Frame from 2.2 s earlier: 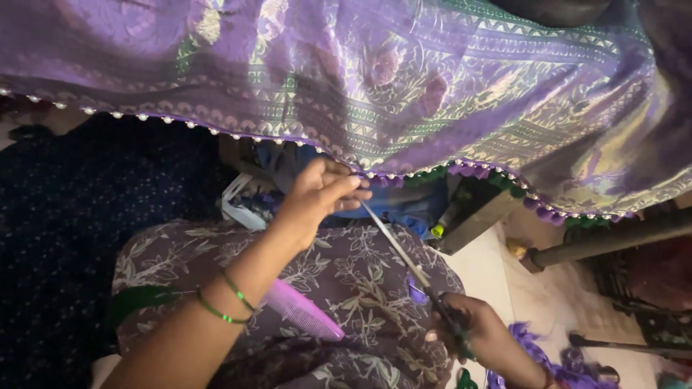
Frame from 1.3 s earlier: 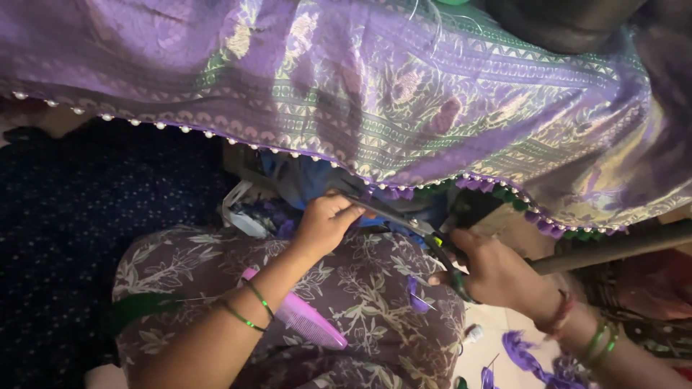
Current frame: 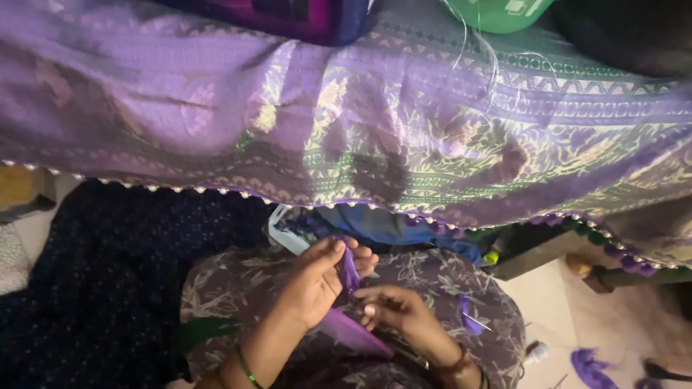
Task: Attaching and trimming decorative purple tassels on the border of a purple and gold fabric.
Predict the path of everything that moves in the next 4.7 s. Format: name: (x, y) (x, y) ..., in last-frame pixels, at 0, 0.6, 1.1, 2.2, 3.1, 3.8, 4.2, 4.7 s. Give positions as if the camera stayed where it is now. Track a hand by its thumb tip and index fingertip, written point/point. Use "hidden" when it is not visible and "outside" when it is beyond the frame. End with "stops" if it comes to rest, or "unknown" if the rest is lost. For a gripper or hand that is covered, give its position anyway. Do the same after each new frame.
purple silk tassel thread bundle: (348, 270) (327, 262) hidden (409, 249) hidden (395, 270) hidden hidden
left hand: (338, 245)/(353, 246) (315, 241)/(325, 236) (351, 271)/(345, 243) (400, 237)/(399, 240) (398, 233)/(392, 233) (337, 236)/(358, 237) (331, 236)/(357, 239) (332, 236)/(332, 231)
right hand: (368, 311)/(357, 296) (362, 242)/(354, 236) (358, 251)/(358, 244) (482, 296)/(488, 291) (440, 292)/(441, 270) (391, 289)/(392, 280) (362, 285)/(367, 283) (354, 271)/(353, 262)

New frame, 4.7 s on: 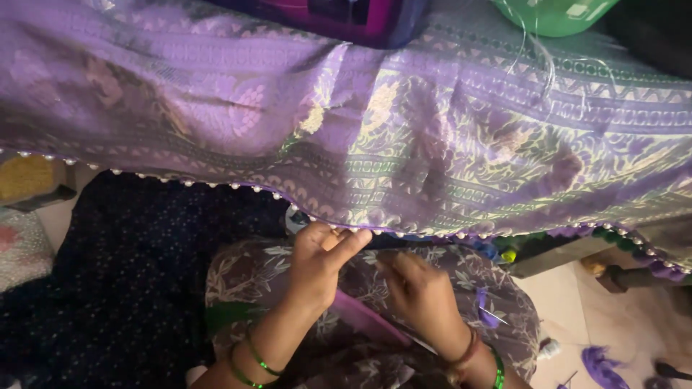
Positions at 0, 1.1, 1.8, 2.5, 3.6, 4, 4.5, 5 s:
purple silk tassel thread bundle: hidden (376, 261) (372, 260) (367, 258) (387, 224) (369, 267) (361, 248) hidden
left hand: (364, 234)/(364, 229) (367, 252)/(359, 246) (365, 253)/(363, 238) (365, 238)/(370, 236) (366, 235)/(381, 232) (368, 250)/(379, 248) (358, 241)/(370, 243) (380, 242)/(385, 243)
right hand: (383, 271)/(382, 262) (333, 268)/(328, 254) (386, 257)/(384, 255) (375, 262)/(374, 255) (450, 224)/(449, 220) (380, 337)/(373, 330) (381, 228)/(363, 238) (375, 251)/(373, 246)

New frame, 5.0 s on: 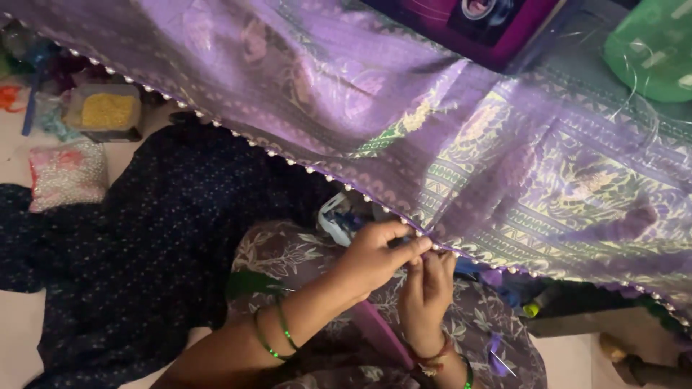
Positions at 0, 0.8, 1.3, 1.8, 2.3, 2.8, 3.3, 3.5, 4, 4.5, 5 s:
pink plastic comb: (377, 331) (377, 331) (360, 316) (486, 286) (462, 294) (514, 332) (430, 330) (322, 338) stops
purple silk tassel thread bundle: hidden hidden hidden (405, 251) (399, 248) (406, 249) (413, 251) (404, 234) (408, 236) (410, 252) (404, 236)
left hand: (427, 246)/(429, 249) (419, 251)/(418, 259) (419, 245)/(424, 242) (415, 237)/(420, 238) (417, 233)/(416, 240) (418, 249)/(422, 245) (413, 238)/(420, 241) (403, 245)/(408, 247) (407, 243)/(403, 226) (409, 237)/(415, 238) (407, 240)/(409, 241)
right hand: (416, 255)/(413, 251) (423, 259)/(402, 264) (370, 332)/(370, 313) (480, 298)/(469, 273) (470, 307)/(460, 284) (486, 298)/(491, 298) (420, 325)/(417, 311) (391, 327)/(393, 306) (414, 240)/(396, 247) (487, 259)/(495, 256) (458, 253)/(449, 246)

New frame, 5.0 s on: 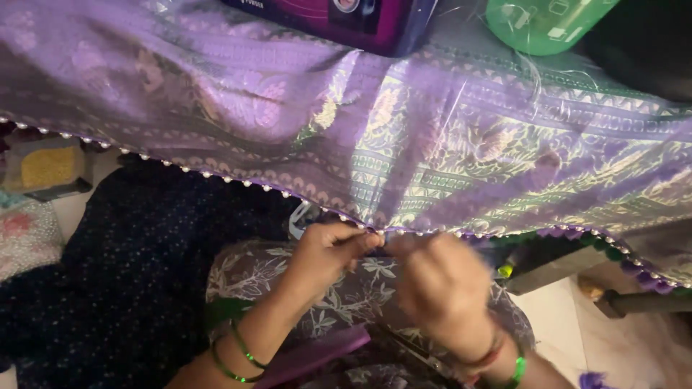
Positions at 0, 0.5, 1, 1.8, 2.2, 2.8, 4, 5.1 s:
purple silk tassel thread bundle: (371, 237) (384, 240) (380, 234) (380, 241) (376, 244) (370, 247) (375, 223) (366, 221)
thin gold thread: hidden (315, 327) (342, 309) (383, 281) (377, 266) (366, 241) (367, 237) hidden
left hand: (374, 240)/(377, 240) (379, 231)/(391, 234) (373, 220)/(383, 223) (377, 228)/(388, 232) (382, 230)/(391, 232) (380, 252)/(381, 247) (370, 235)/(372, 229) (370, 239)/(372, 234)
right hand: (417, 246)/(406, 242) (396, 279)/(391, 268) (606, 284)/(585, 290) (399, 301)/(394, 265) (372, 292)/(385, 253) (395, 229)/(379, 223) (396, 241)/(388, 229) (379, 244)/(375, 227)

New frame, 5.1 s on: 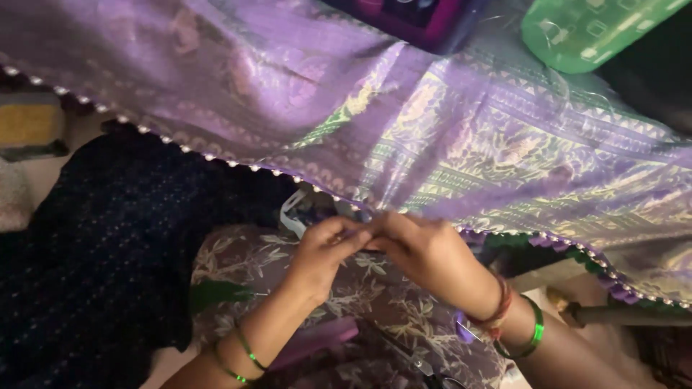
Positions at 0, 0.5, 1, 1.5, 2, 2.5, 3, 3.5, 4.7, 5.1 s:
purple silk tassel thread bundle: (364, 219) (351, 237) (353, 229) (387, 235) (390, 226) (382, 224) (391, 224) hidden (391, 227) (395, 238)
thin gold thread: hidden hidden (359, 265) (396, 222) (403, 216) (395, 218) (394, 237) hidden hidden hidden
left hand: (367, 238)/(368, 234) (367, 239)/(361, 229) (364, 231)/(360, 223) (382, 242)/(370, 235) (384, 236)/(374, 228) (366, 227)/(362, 221) (385, 243)/(384, 236) (368, 242)/(367, 238) (384, 257)/(381, 245) (368, 235)/(386, 220)
right hand: (380, 244)/(378, 227) (389, 241)/(366, 227) (378, 220)/(368, 204) (392, 232)/(386, 231) (395, 233)/(389, 230) (386, 233)/(384, 228) (407, 253)/(401, 241) (389, 243)/(384, 225) (386, 246)/(389, 241) (399, 245)/(404, 237)

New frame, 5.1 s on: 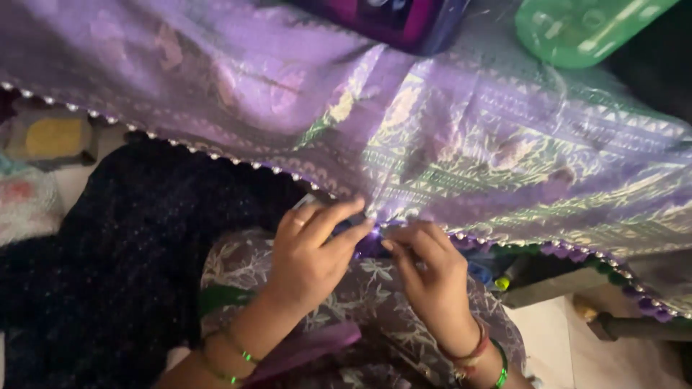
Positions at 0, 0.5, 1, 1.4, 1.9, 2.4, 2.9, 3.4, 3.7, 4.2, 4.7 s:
thin gold thread: hidden hidden (379, 242) (377, 241) (375, 241) (372, 241) (381, 241) (369, 247) (375, 248) (371, 258) (367, 266)
left hand: (353, 235)/(370, 219) (354, 226)/(348, 228) (370, 239)/(371, 233) (367, 237)/(362, 230) (354, 233)/(347, 226) (362, 239)/(356, 233) (363, 248)/(360, 244) (362, 252)/(360, 246) (368, 250)/(361, 244) (349, 231)/(347, 232) (354, 257)/(352, 254)
right hand: (389, 244)/(393, 236) (396, 251)/(374, 237) (387, 249)/(386, 239) (385, 232)/(382, 214) (371, 240)/(362, 217) (390, 246)/(388, 230) (404, 240)/(408, 232) (368, 264)/(376, 239) (384, 247)/(388, 243) (389, 245)/(391, 245) (375, 301)/(374, 290)

